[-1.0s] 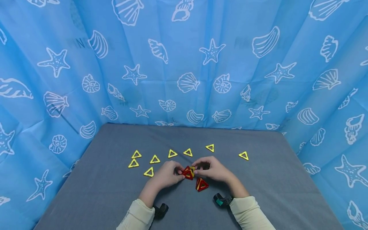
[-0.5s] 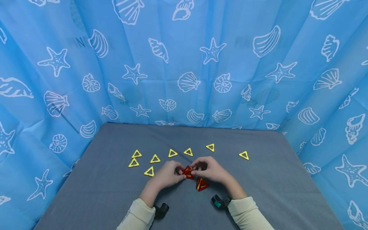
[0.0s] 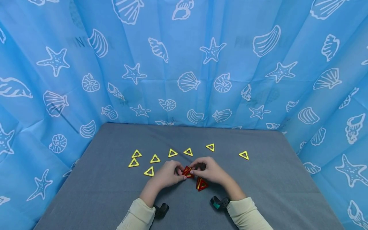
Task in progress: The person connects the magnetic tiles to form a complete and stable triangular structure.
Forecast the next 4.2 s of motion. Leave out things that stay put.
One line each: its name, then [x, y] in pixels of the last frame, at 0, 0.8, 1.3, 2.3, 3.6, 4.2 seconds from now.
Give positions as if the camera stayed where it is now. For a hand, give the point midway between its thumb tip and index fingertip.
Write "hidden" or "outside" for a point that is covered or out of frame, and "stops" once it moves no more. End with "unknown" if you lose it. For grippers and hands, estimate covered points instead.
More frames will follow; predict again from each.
left hand: [190, 175] [189, 176] [189, 176] [189, 176] [193, 149] [193, 152]
right hand: [194, 170] [193, 170] [193, 170] [199, 164] [215, 142] [215, 146]

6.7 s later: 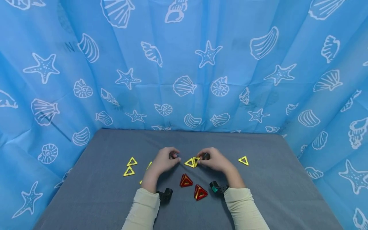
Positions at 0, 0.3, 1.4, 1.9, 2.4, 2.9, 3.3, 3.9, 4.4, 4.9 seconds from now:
red and yellow triangular magnetic tile: [169, 159] [170, 160] [176, 158] [180, 156] stops
left hand: [184, 156] [173, 156] [180, 158] [185, 157] stops

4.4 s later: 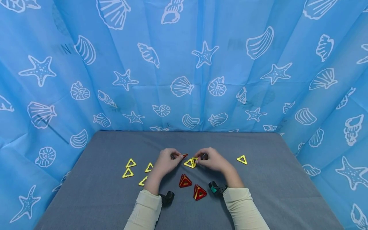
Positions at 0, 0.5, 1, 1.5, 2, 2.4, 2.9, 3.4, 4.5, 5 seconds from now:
left hand: [186, 157] [185, 156] [187, 156] [191, 158] [193, 161] [194, 160] [194, 159] [193, 159] [190, 161] [190, 161]
right hand: [199, 161] [199, 161] [199, 160] [198, 160] [197, 160] [197, 160] [211, 153] [236, 150] [249, 161] [244, 161]

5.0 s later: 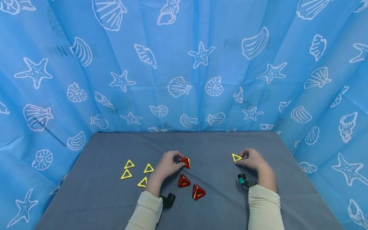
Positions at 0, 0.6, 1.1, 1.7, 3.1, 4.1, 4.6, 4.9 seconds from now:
red and yellow triangular magnetic tile: [236, 158] [224, 157] [208, 159] [195, 163] [192, 163] stops
right hand: [242, 160] [228, 160] [213, 161] [203, 164] [195, 162] stops

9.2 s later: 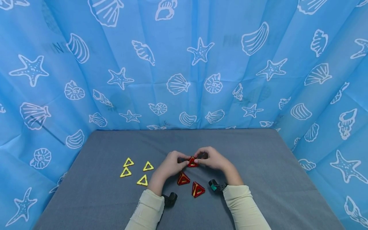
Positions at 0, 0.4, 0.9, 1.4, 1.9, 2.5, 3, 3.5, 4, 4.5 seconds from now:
yellow triangular magnetic tile: [126, 172] [126, 172] [126, 172] [126, 172] hidden hidden [126, 172] [126, 172] [132, 172] [141, 175]
left hand: [194, 160] [194, 161] [190, 159] [172, 158] [149, 162] [142, 163] [133, 165] [131, 172] [137, 173] [145, 176]
right hand: [198, 160] [198, 160] [199, 158] [193, 156] [169, 169] [146, 179] [145, 181] [150, 183] [151, 180] [149, 178]

